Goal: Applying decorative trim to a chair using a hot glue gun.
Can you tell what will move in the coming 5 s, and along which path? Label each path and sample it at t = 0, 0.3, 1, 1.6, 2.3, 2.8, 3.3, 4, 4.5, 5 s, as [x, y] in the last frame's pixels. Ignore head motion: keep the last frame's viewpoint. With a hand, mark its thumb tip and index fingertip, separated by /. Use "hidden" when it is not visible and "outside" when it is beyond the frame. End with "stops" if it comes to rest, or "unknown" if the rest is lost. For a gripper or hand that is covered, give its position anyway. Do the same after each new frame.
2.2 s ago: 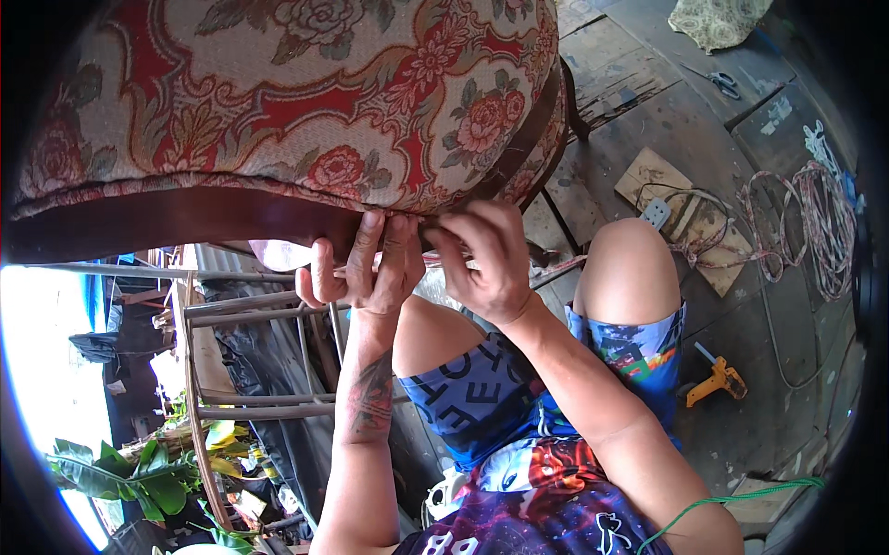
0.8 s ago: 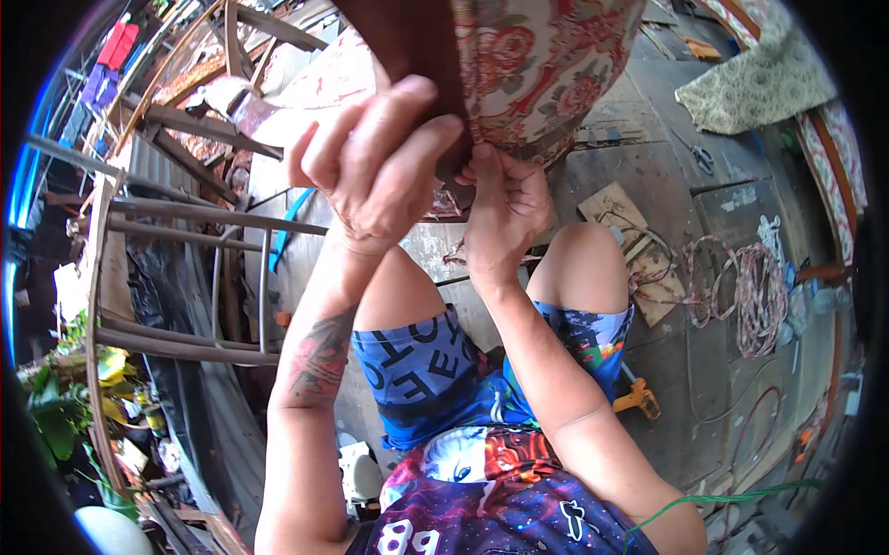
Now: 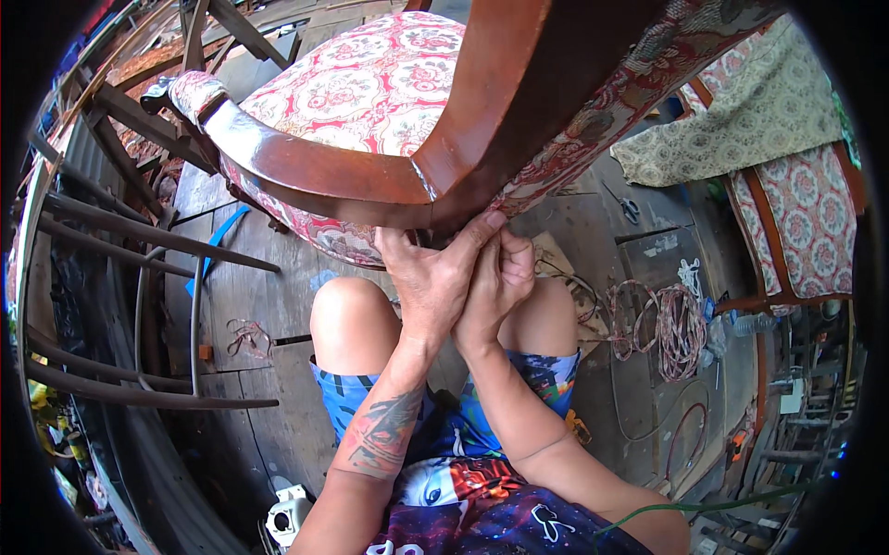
red and cream fabric trim cord: [500, 212] [488, 212] [453, 209] [448, 206] [452, 205] [450, 205] [447, 203] [447, 204] [473, 203] [480, 203]
left hand: [494, 221]/[449, 191] [480, 224]/[434, 198] [452, 203]/[404, 183] [430, 201]/[391, 183] [460, 200]/[401, 176] [453, 197]/[399, 175] [432, 193]/[393, 184] [423, 203]/[366, 194] [472, 205]/[400, 189] [480, 204]/[410, 184]
right hand: [489, 230]/[485, 231] [482, 228]/[481, 229] [454, 226]/[462, 230] [464, 226]/[474, 226] [455, 223]/[465, 221] [458, 226]/[471, 221] [464, 224]/[471, 221] [463, 225]/[464, 228] [478, 222]/[472, 227] [485, 221]/[474, 228]

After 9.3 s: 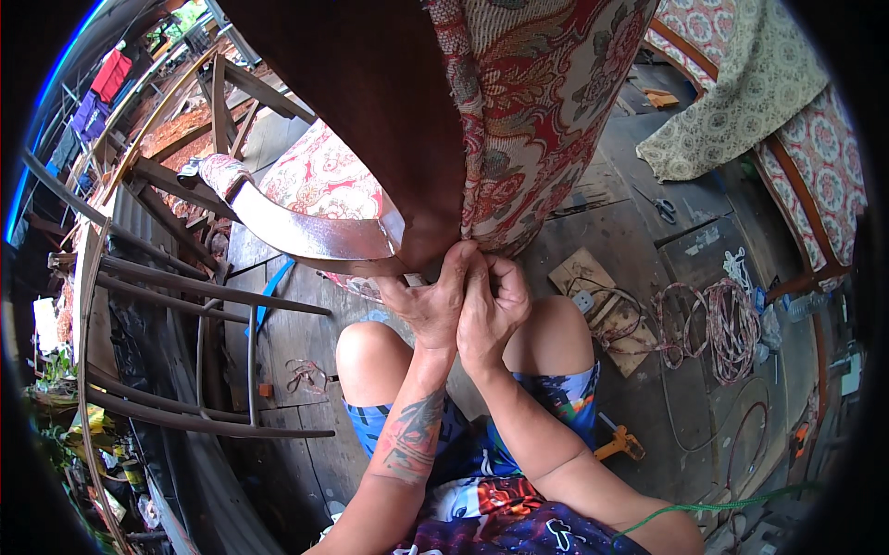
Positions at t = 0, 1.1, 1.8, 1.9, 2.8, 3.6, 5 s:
red and cream fabric trim cord: [467, 239] [469, 238] [481, 241] [483, 241] [486, 242] [443, 249] [424, 253]
left hand: [464, 243]/[401, 230] [460, 243]/[396, 227] [474, 249]/[414, 234] [475, 249]/[413, 235] [472, 255]/[418, 239] [438, 250]/[413, 231] [412, 250]/[375, 238]
right hand: [471, 256]/[470, 260] [476, 254]/[469, 264] [481, 256]/[475, 265] [482, 255]/[476, 265] [482, 259]/[475, 267] [448, 261]/[456, 264] [446, 263]/[457, 263]

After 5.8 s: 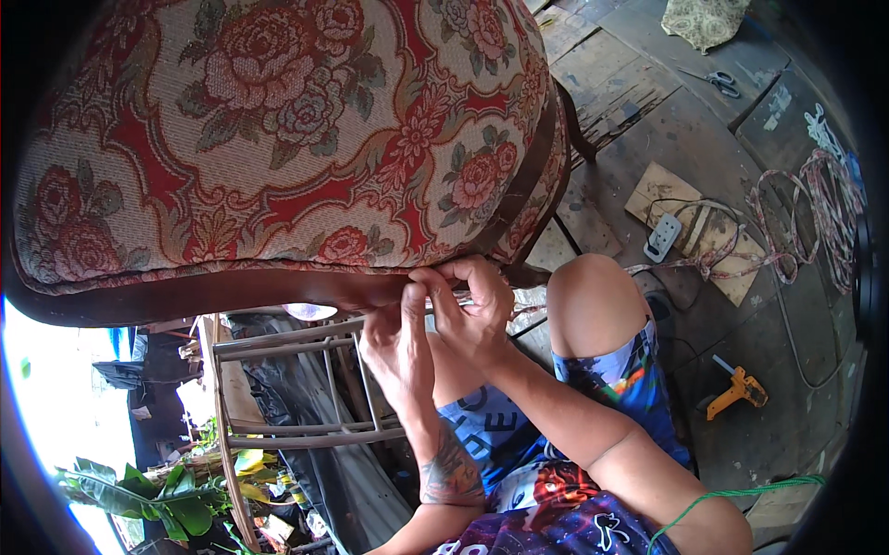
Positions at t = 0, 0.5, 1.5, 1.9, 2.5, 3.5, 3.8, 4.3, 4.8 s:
left hand: [410, 287]/[394, 288] [395, 288]/[393, 285] [398, 292]/[398, 280] [395, 298]/[398, 280] [405, 287]/[402, 280] [391, 281]/[393, 282] [405, 277]/[403, 277] stops

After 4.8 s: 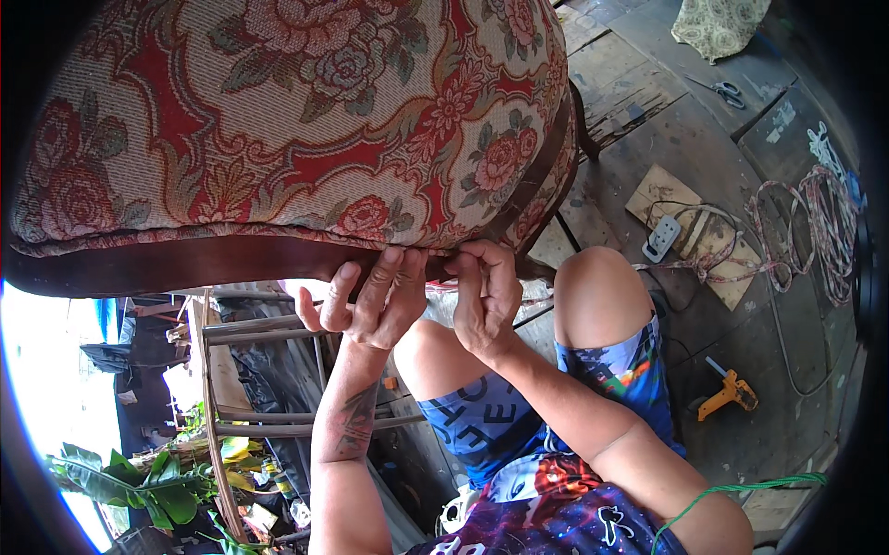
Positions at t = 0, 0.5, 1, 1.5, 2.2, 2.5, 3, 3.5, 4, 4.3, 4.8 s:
left hand: [418, 254]/[419, 255] [426, 254]/[422, 259] [430, 257]/[425, 257] [436, 257]/[429, 254] [421, 259]/[423, 254] stops
right hand: [459, 259]/[462, 252] [445, 261]/[452, 254] [443, 258]/[455, 250] [448, 256]/[461, 254] [443, 253]/[458, 253] stops

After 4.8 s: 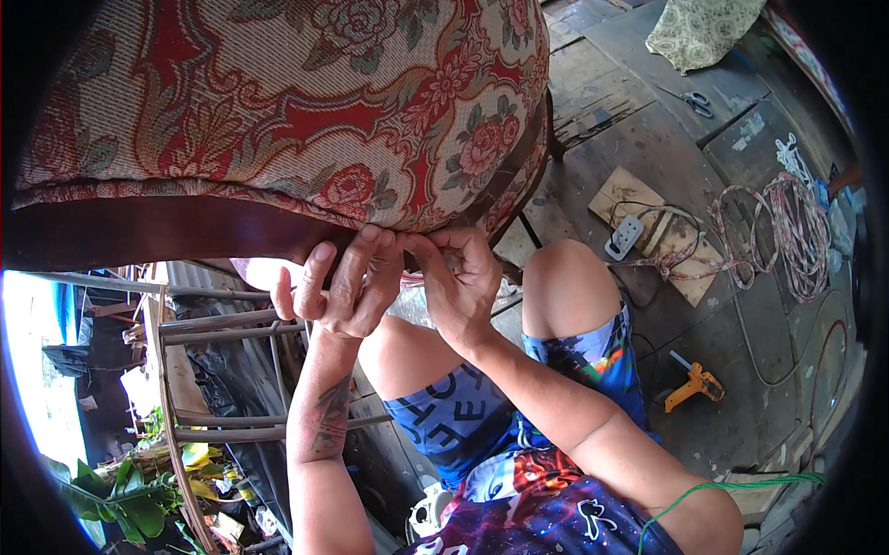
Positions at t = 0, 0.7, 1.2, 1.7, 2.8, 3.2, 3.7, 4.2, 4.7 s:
red and cream fabric trim cord: [403, 233] [403, 232] [402, 233] [410, 234] [426, 238] [431, 243] [427, 241] [421, 239] [418, 234]
left hand: [393, 242]/[392, 237] [393, 242]/[392, 237] [396, 238]/[391, 245] [399, 241]/[396, 240] [412, 235]/[399, 230] [414, 232]/[401, 232] [410, 231]/[400, 226] [408, 233]/[396, 227] [403, 233]/[391, 227]
right hand: [411, 243]/[426, 242] [413, 243]/[428, 242] [413, 244]/[427, 241] [416, 249]/[425, 240] [438, 255]/[452, 244] [441, 262]/[450, 253] [434, 260]/[437, 255] [443, 258]/[435, 248] [451, 249]/[436, 238]

